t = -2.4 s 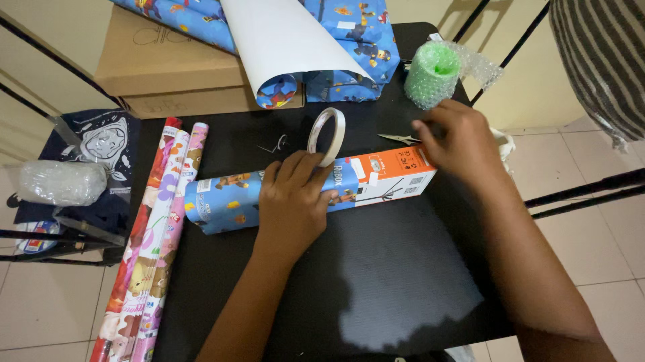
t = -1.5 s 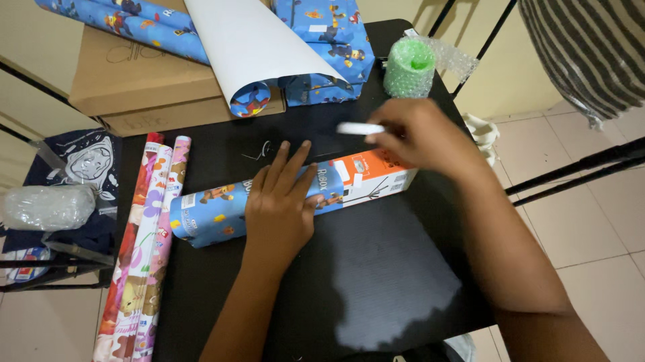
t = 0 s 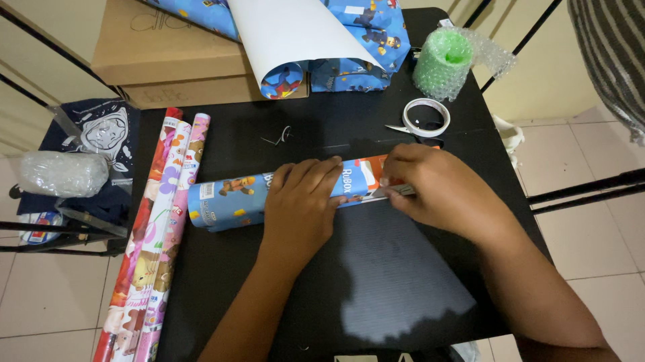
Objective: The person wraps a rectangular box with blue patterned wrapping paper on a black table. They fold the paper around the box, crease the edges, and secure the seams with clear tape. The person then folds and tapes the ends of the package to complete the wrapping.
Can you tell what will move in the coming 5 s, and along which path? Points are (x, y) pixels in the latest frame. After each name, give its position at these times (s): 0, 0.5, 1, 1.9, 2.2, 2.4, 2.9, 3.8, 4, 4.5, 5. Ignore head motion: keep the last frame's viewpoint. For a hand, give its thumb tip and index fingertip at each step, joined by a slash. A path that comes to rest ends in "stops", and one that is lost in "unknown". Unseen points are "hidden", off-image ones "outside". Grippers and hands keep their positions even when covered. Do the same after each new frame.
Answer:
left hand: (345, 199)/(340, 165) (346, 198)/(341, 165) (346, 199)/(339, 166) (348, 195)/(332, 156) (349, 196)/(332, 158) (348, 197)/(330, 156) (349, 196)/(335, 159) (347, 195)/(341, 167) (345, 196)/(340, 167) (345, 199)/(341, 169) (345, 198)/(337, 163)
right hand: (389, 197)/(389, 181) (391, 158)/(386, 149) (363, 161)/(361, 155) (362, 161)/(358, 153) (362, 166)/(355, 158) (362, 169)/(353, 160) (364, 170)/(354, 160) (370, 180)/(355, 172) (379, 178)/(361, 170) (375, 192)/(349, 167) (370, 202)/(361, 166)

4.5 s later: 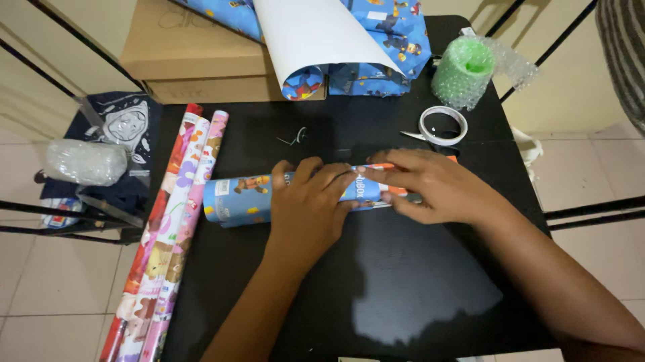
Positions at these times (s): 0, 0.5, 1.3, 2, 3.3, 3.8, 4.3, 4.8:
long box in blue wrapping paper: (329, 191) (328, 193) (329, 193) (317, 156) (374, 107) stops
left hand: (356, 204)/(353, 174) (356, 203)/(350, 167) (354, 203)/(331, 159) (359, 227)/(343, 233) (348, 200)/(301, 137) (339, 188)/(310, 144) (340, 188)/(313, 145) (340, 191)/(318, 149)
right hand: (386, 199)/(361, 172) (380, 208)/(373, 172) (375, 210)/(363, 153) (403, 198)/(402, 156) (374, 181)/(379, 135) (370, 187)/(370, 155) (369, 187)/(368, 157) (367, 185)/(367, 151)

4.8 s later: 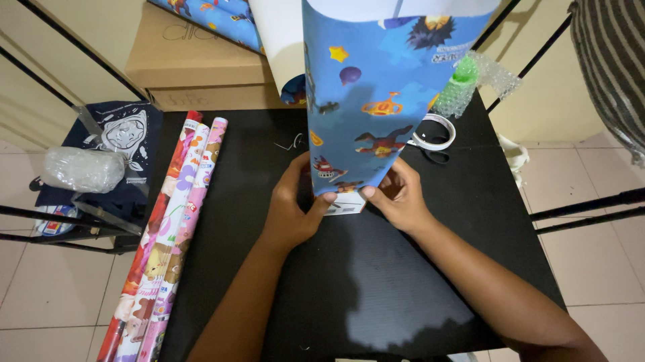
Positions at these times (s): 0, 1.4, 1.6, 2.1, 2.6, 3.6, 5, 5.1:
long box in blue wrapping paper: (368, 113) (366, 117) (361, 117) (309, 157) (321, 160) (343, 165) (342, 176) (341, 176)
left hand: (338, 191)/(317, 152) (333, 186)/(322, 157) (336, 187)/(325, 155) (332, 200)/(332, 185) (277, 196)/(273, 169) (256, 159)/(225, 137) (245, 152)/(236, 141) (247, 152)/(235, 141)
right hand: (363, 187)/(363, 155) (366, 187)/(366, 168) (367, 186)/(370, 164) (376, 202)/(395, 157) (386, 186)/(400, 153) (385, 191)/(390, 143) (375, 187)/(386, 149) (375, 186)/(386, 148)

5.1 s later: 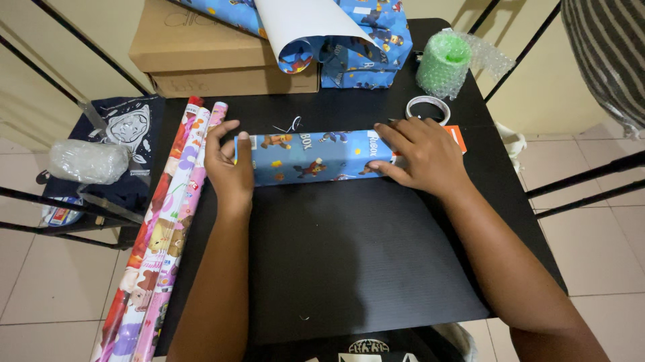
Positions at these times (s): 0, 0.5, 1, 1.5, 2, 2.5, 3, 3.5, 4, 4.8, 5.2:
long box in blue wrapping paper: (338, 156) (339, 154) (340, 154) (344, 149) (305, 111) (336, 86) (336, 67) (337, 72) (340, 72) (345, 75) (346, 74)
left hand: (247, 135)/(235, 125) (231, 129)/(229, 124) (225, 138)/(243, 124) (267, 150)/(249, 117) (228, 154)/(231, 109) (325, 132)/(285, 67) (324, 88)/(256, 30) (323, 102)/(281, 46) (317, 103)/(288, 44) (320, 97)/(297, 37) (329, 91)/(314, 30)
right hand: (370, 164)/(379, 126) (370, 164)/(379, 126) (370, 165)/(380, 125) (377, 163)/(388, 124) (370, 153)/(387, 119) (352, 160)/(353, 130) (369, 99)/(422, 33) (364, 97)/(389, 34) (371, 104)/(393, 36) (391, 89)/(383, 43) (388, 87)/(372, 64)

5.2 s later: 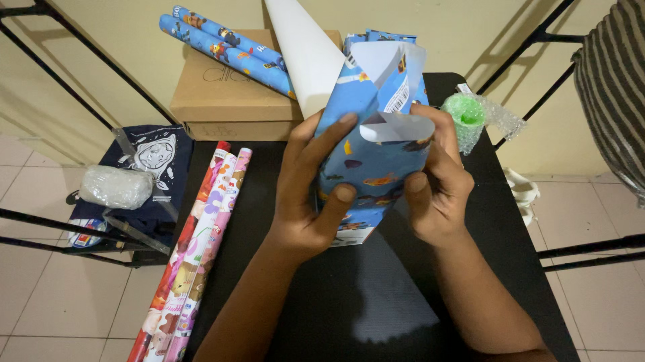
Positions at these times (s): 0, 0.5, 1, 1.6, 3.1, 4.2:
left hand: (355, 185)/(343, 127) (351, 185)/(346, 127) (342, 177)/(321, 127) (338, 162)/(313, 112) (340, 158)/(314, 113) (347, 112)/(336, 102)
right hand: (409, 179)/(393, 146) (411, 177)/(394, 140) (429, 169)/(434, 125) (418, 150)/(413, 104) (415, 151)/(400, 119) (418, 118)/(399, 99)

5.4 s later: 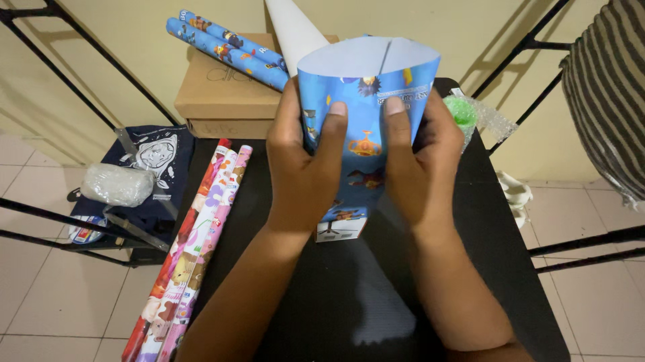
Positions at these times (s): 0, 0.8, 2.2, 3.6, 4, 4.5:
left hand: (340, 104)/(334, 84) (336, 103)/(328, 78) (329, 106)/(320, 70) (327, 76)/(324, 54) (320, 74)/(326, 64) (316, 74)/(323, 61)
right hand: (392, 101)/(385, 82) (387, 95)/(393, 77) (387, 94)/(383, 67) (379, 76)/(383, 71) (385, 76)/(378, 69) (407, 71)/(391, 79)

